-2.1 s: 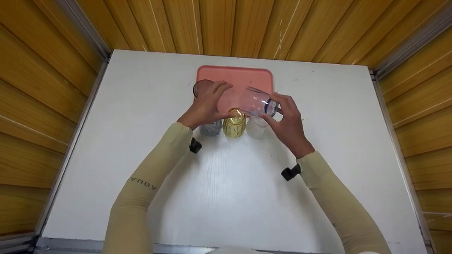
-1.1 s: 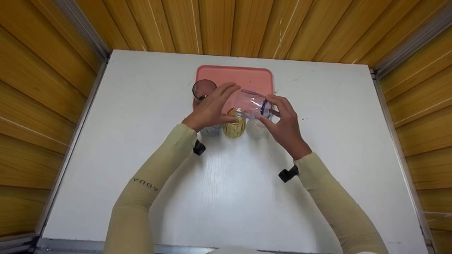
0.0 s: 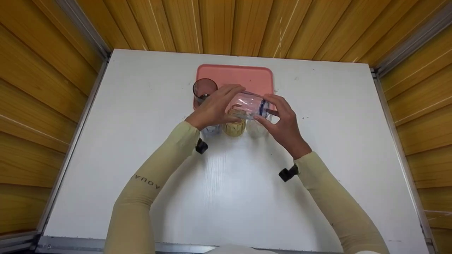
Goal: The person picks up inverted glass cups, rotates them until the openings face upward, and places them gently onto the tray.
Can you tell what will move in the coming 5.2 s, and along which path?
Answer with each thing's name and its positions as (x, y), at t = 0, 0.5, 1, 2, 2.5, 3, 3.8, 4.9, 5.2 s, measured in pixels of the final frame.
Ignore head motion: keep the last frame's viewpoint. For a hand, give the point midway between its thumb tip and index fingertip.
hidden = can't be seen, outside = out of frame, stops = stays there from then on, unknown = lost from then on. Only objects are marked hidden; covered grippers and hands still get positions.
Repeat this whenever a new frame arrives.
left hand: (247, 108) (248, 108) (249, 109) (254, 105) (256, 103) (258, 103) (261, 107) (262, 107) (258, 104)

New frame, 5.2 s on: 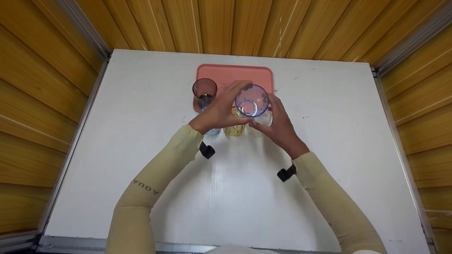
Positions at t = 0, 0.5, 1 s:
light blue glass cup: (251, 102) (241, 93) (232, 85)
left hand: (258, 104) (248, 95) (239, 87)

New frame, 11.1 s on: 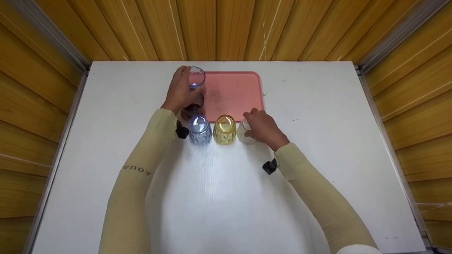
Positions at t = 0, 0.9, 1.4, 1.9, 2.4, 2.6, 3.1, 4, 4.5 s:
clear glass cup: (245, 131) (245, 131) (245, 131) (246, 130) (246, 131) (246, 130) (248, 130) (249, 119) (248, 112)
left hand: (201, 79) (214, 88) (216, 93) (219, 96) (222, 101) (223, 101) (225, 103) (228, 104) (230, 104)
right hand: (249, 129) (249, 128) (249, 128) (248, 127) (249, 127) (250, 127) (253, 125) (254, 119) (255, 113)

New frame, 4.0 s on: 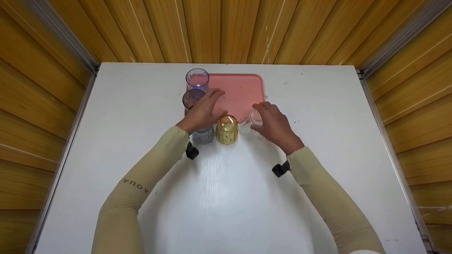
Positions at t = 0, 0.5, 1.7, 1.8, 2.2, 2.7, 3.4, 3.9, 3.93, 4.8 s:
clear glass cup: (251, 119) (250, 112) (247, 103) (247, 103) (247, 104) (245, 106) (247, 106) stops
left hand: (230, 104) (232, 105) (236, 107) (236, 106) (239, 107) (240, 106) (242, 107) (244, 106) (244, 106) (244, 102)
right hand: (256, 119) (256, 113) (257, 103) (257, 103) (260, 101) (261, 100) (268, 99) stops

